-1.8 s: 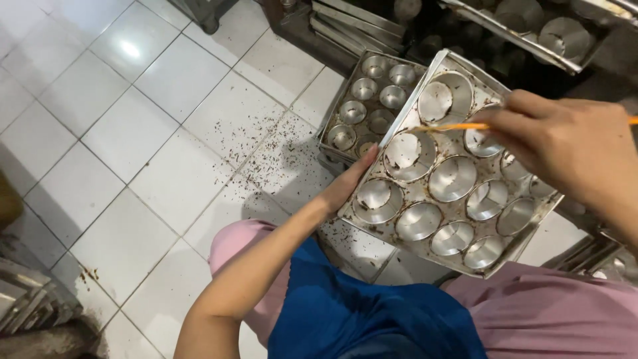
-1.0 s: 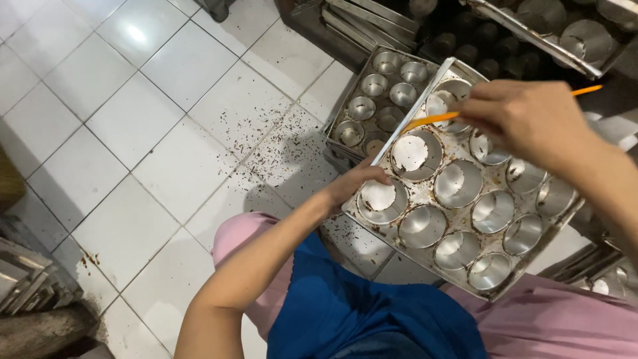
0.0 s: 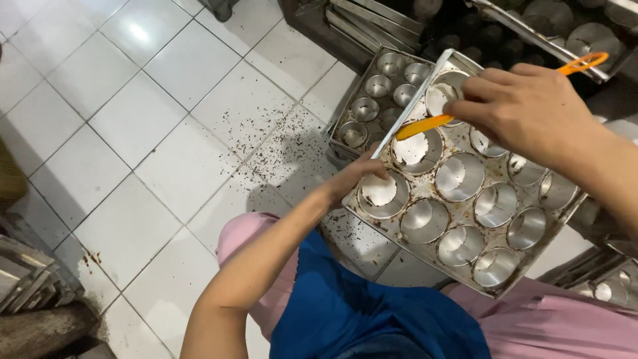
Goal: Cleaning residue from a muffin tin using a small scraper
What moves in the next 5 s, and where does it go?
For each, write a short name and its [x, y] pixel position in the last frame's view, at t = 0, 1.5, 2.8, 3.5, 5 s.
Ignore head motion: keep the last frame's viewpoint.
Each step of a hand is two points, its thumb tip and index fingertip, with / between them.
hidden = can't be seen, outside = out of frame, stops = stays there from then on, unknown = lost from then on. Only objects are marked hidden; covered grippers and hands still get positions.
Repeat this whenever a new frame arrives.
metal twelve-cup muffin tin: [465, 177] [448, 126] [464, 123] [471, 147] [454, 117]
orange plastic scraper: [464, 113] [482, 153] [485, 152] [484, 153] [467, 164]
left hand: [383, 175]/[390, 147] [379, 147]/[380, 111] [373, 144]/[373, 121] [391, 155]/[388, 134] [399, 142]/[379, 111]
right hand: [471, 115]/[456, 104] [504, 165]/[486, 133] [493, 163]/[494, 158] [483, 160]/[488, 162] [465, 170]/[468, 178]

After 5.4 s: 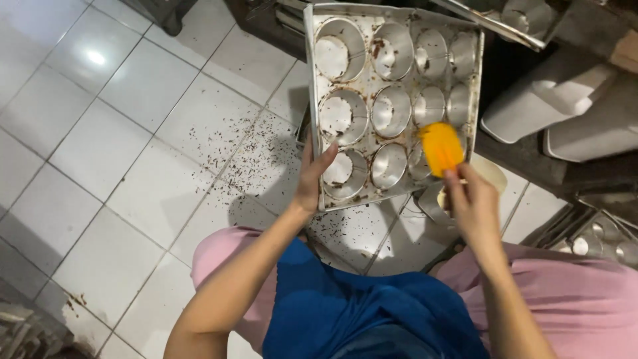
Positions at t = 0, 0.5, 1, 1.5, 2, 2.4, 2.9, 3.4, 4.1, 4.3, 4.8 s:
metal twelve-cup muffin tin: [396, 106] [404, 120] [402, 115] [398, 116] [389, 117] [395, 120] [397, 124] [390, 112] [351, 111] [350, 108] [345, 103]
orange plastic scraper: [448, 170] [430, 187] [423, 190] [429, 184] [423, 172] [443, 176] [406, 170] [423, 175] [384, 203] [381, 193] [372, 173]
left hand: [345, 136]/[318, 118] [370, 174]/[337, 143] [373, 186]/[339, 146] [363, 160]/[327, 139] [364, 159]/[329, 139] [348, 148]/[322, 136] [343, 153]/[328, 129] [350, 150]/[326, 126] [354, 170]/[319, 136] stops
right hand: [447, 173]/[446, 181] [431, 185]/[424, 193] [423, 190]/[416, 198] [430, 185]/[420, 193] [423, 175]/[421, 184] [453, 183]/[441, 168] [424, 169]/[406, 159] [420, 183]/[424, 182] [388, 214]/[382, 205] [385, 207]/[382, 193] [387, 195]/[378, 185]

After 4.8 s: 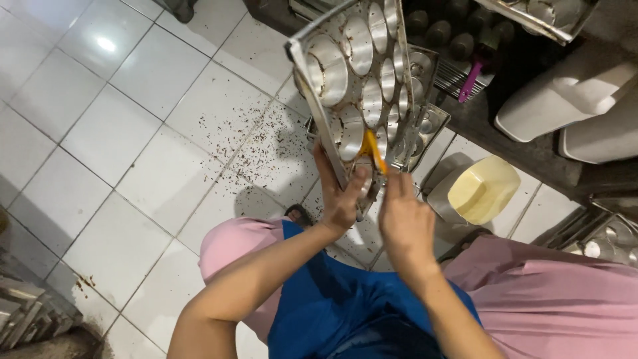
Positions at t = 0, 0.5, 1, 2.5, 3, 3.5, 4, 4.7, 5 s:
metal twelve-cup muffin tin: [357, 95] [375, 88] [401, 110] [404, 170] [397, 158] [408, 134] [412, 120] [421, 109] [414, 104]
orange plastic scraper: [382, 168] [456, 121] [423, 130] [389, 149] [422, 150] [427, 168] [420, 165] [441, 159] [414, 172]
left hand: [367, 169]/[330, 130] [345, 148]/[307, 109] [350, 146]/[335, 103] [358, 146]/[367, 129] [350, 138]/[366, 131] [339, 132]/[350, 124] [343, 140]/[338, 107] [341, 144]/[343, 108] [349, 141]/[333, 111]
right hand: [396, 190]/[387, 180] [449, 126]/[459, 128] [421, 142]/[425, 133] [402, 177]/[367, 176] [416, 157]/[414, 142] [428, 175]/[434, 174] [423, 174]/[438, 182] [446, 174]/[448, 171] [410, 183]/[418, 194]

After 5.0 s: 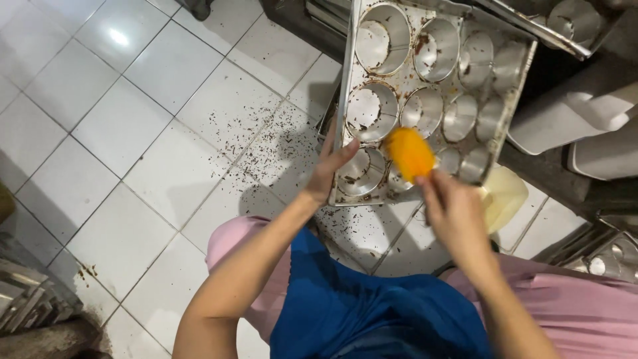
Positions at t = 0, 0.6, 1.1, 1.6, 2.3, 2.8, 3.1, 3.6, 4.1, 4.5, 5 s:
metal twelve-cup muffin tin: [427, 104] [437, 121] [439, 118] [435, 116] [438, 108] [434, 105] [443, 109] [444, 111] [440, 118] [448, 121] [438, 125]
orange plastic scraper: [422, 173] [418, 170] [408, 166] [423, 177] [400, 177] [422, 167] [397, 164] [459, 115] [453, 102] [443, 123] [406, 127]
left hand: [361, 136]/[345, 108] [371, 141]/[364, 115] [366, 134]/[368, 110] [354, 132]/[359, 114] [349, 134]/[351, 111] [352, 125]/[350, 107] [350, 132]/[353, 117] [363, 160]/[358, 112] [370, 169]/[365, 116] [388, 166]/[372, 113] [401, 178]/[385, 124]
right hand: [417, 183]/[424, 195] [422, 176]/[414, 167] [410, 176]/[403, 163] [445, 174]/[421, 165] [427, 181]/[401, 163] [447, 174]/[425, 155] [420, 166]/[396, 151] [464, 127]/[467, 122] [455, 113]/[456, 110] [432, 132]/[439, 132] [395, 135]/[398, 143]

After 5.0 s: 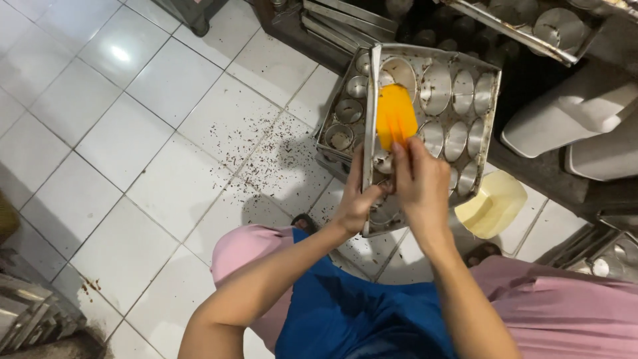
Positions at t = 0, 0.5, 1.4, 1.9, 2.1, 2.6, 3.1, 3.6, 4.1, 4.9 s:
metal twelve-cup muffin tin: [431, 135] [438, 131] [440, 131] [428, 135] [429, 139] [424, 132] [275, 98] [274, 107] [277, 115] [275, 91]
orange plastic scraper: [400, 138] [464, 103] [508, 60] [485, 102] [503, 84] [499, 96] [527, 159] [419, 247] [396, 252] [395, 249]
left hand: [397, 187]/[379, 134] [373, 179]/[360, 134] [355, 175]/[355, 132] [343, 175]/[347, 135] [342, 177]/[352, 136] [345, 177]/[342, 130] [185, 122]/[198, 118] [281, 146]/[278, 120] [291, 154]/[299, 131] [271, 125]/[271, 99]
right hand: [389, 145]/[393, 153] [464, 110]/[466, 125] [517, 68]/[521, 73] [490, 97]/[485, 85] [508, 77]/[496, 67] [503, 103]/[506, 90] [523, 183]/[520, 184] [424, 255]/[424, 248] [398, 261]/[398, 252] [395, 258]/[397, 247]

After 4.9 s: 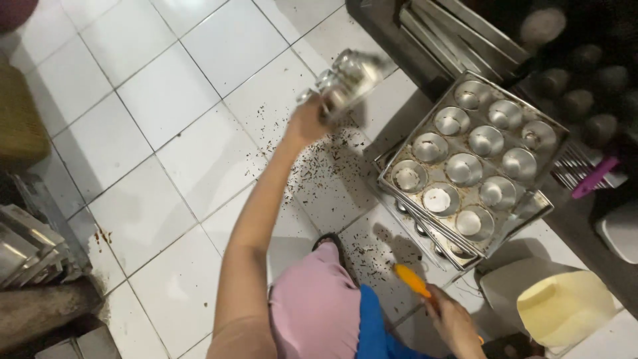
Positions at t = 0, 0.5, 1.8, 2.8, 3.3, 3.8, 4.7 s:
metal twelve-cup muffin tin: [344, 85] [493, 75] [576, 208] [614, 206] [612, 216] [601, 195] [568, 207]
orange plastic scraper: [426, 291] [543, 274] [622, 182] [555, 234] [613, 257] [479, 268] [498, 236]
left hand: [328, 123]/[336, 93] [342, 97]/[353, 82] [470, 263]/[480, 175] [448, 236]/[459, 167] [455, 211]/[478, 180] [483, 221]/[464, 160] [479, 220]/[472, 162]
right hand: [424, 303]/[428, 290] [535, 295]/[542, 283] [626, 216]/[597, 198] [588, 251]/[587, 226] outside [501, 290]/[486, 276] [495, 242]/[488, 240]

